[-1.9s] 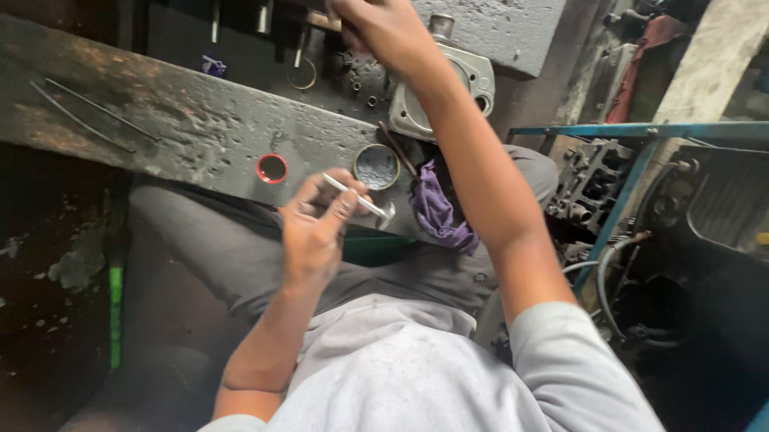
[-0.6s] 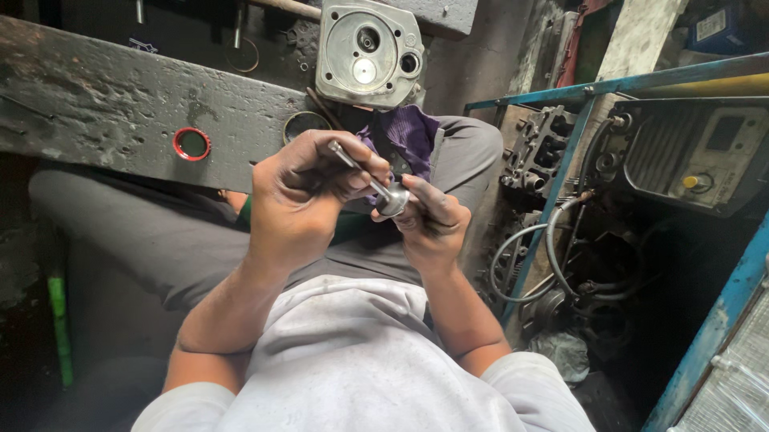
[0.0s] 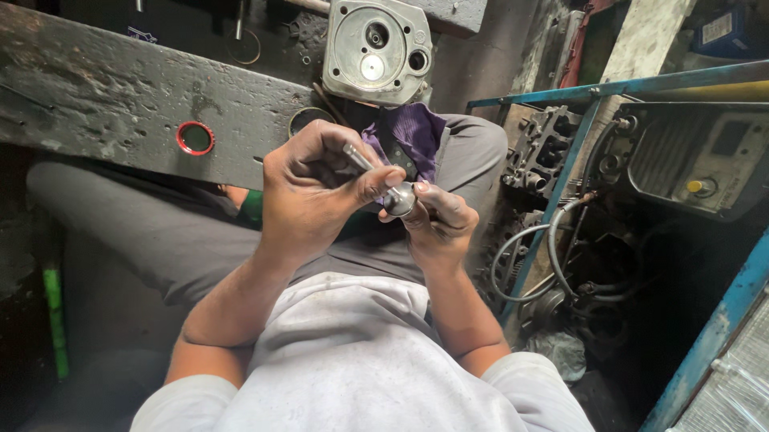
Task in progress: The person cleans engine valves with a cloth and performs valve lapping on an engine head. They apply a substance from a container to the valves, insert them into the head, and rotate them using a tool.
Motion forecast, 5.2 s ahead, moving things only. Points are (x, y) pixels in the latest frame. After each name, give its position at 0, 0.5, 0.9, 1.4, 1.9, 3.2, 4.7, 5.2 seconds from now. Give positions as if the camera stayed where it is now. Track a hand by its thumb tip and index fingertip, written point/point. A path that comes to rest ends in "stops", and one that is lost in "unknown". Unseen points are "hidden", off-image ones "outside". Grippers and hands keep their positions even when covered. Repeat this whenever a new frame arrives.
steel engine valve: (379, 179) (379, 175) (378, 175) (381, 173) (374, 175) (348, 133) (376, 177) (377, 174)
purple cloth: (406, 138) (406, 138) (406, 138) (406, 138) (406, 138) (397, 150) (418, 126) (418, 126)
left hand: (388, 176)/(370, 157) (370, 173)/(376, 155) (387, 177)/(370, 153) (374, 171)/(375, 156) (389, 174)/(373, 153) (354, 127)/(329, 115) (376, 171)/(371, 154) (380, 171)/(371, 153)
right hand: (407, 214)/(418, 189) (408, 204)/(412, 172) (402, 205)/(418, 187) (410, 202)/(402, 169) (403, 205)/(412, 181) (414, 152)/(418, 132) (406, 205)/(403, 175) (402, 206)/(409, 177)

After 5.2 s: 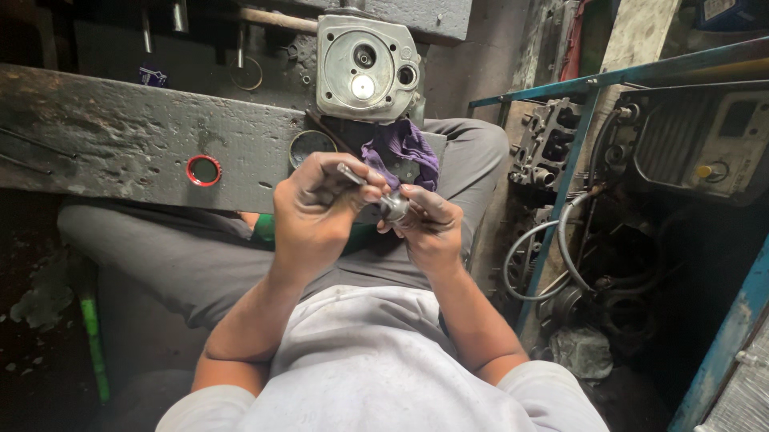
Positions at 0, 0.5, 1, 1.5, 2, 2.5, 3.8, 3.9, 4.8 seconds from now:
steel engine valve: (371, 192) (362, 194) (384, 190) (432, 115) (384, 55) (382, 52) (367, 66) (364, 59) (364, 59)
purple cloth: (400, 152) (400, 152) (400, 152) (400, 152) (375, 172) (380, 176) (388, 212) (383, 210) (348, 187)
left hand: (371, 191)/(361, 174) (358, 188)/(353, 177) (375, 204)/(384, 198) (377, 182)/(369, 169) (401, 228)/(405, 195) (397, 227)/(403, 192) (379, 237)/(385, 219) (372, 236)/(376, 221) (359, 210)/(347, 202)
right hand: (400, 220)/(405, 192) (387, 217)/(386, 189) (411, 195)/(420, 136) (432, 127)/(504, 99) (392, 65)/(423, 35) (376, 64)/(398, 29) (372, 84)/(368, 10) (373, 88)/(371, 17) (366, 259)/(347, 243)

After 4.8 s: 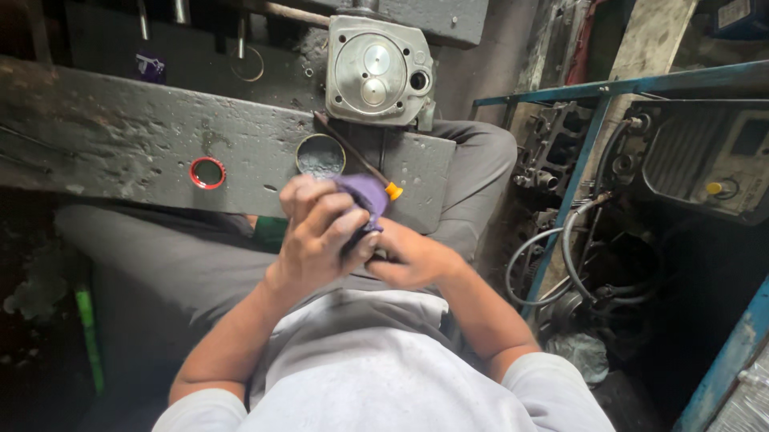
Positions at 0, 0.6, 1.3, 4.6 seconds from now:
purple cloth: (358, 204) (340, 252) (352, 228) (391, 205)
lapping stick with orange suction cup: (357, 156) (357, 156) (426, 154) (387, 51)
left hand: (367, 223)/(355, 216) (330, 202)/(332, 225) (373, 219)/(354, 219) (358, 88)/(362, 45)
right hand: (370, 267)/(351, 250) (348, 251)/(368, 230) (401, 151)/(404, 138) outside

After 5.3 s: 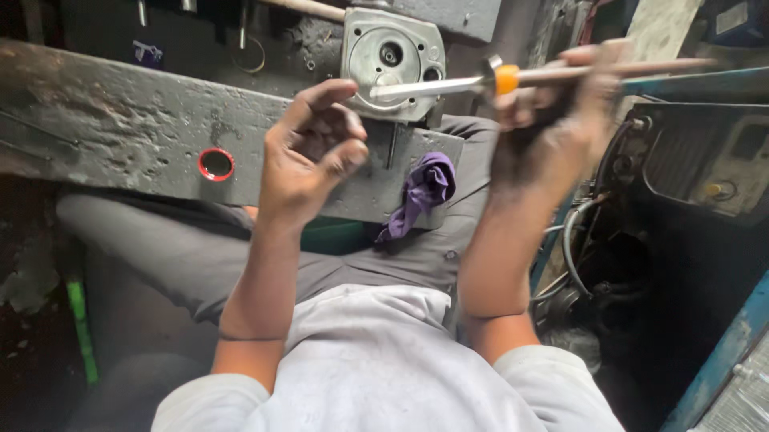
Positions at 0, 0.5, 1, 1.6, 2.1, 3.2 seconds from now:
steel engine valve: (439, 86) (336, 159) (260, 146) (303, 152) (325, 131) (358, 137)
purple cloth: (421, 192) (421, 192) (421, 192) (401, 141) (401, 132) (399, 170)
lapping stick with orange suction cup: (595, 72) (460, 141) (364, 143) (345, 134) stops
left hand: (360, 146)/(349, 95) (335, 168)/(334, 162) (232, 130)/(237, 122) (306, 150)/(291, 143) (324, 134)/(316, 122) (332, 125)/(343, 128)
right hand: (609, 71)/(563, 71) (394, 154)/(394, 155) (377, 177)/(394, 178) (415, 160)/(420, 150) (398, 167)/(400, 155) (393, 187)/(395, 175)

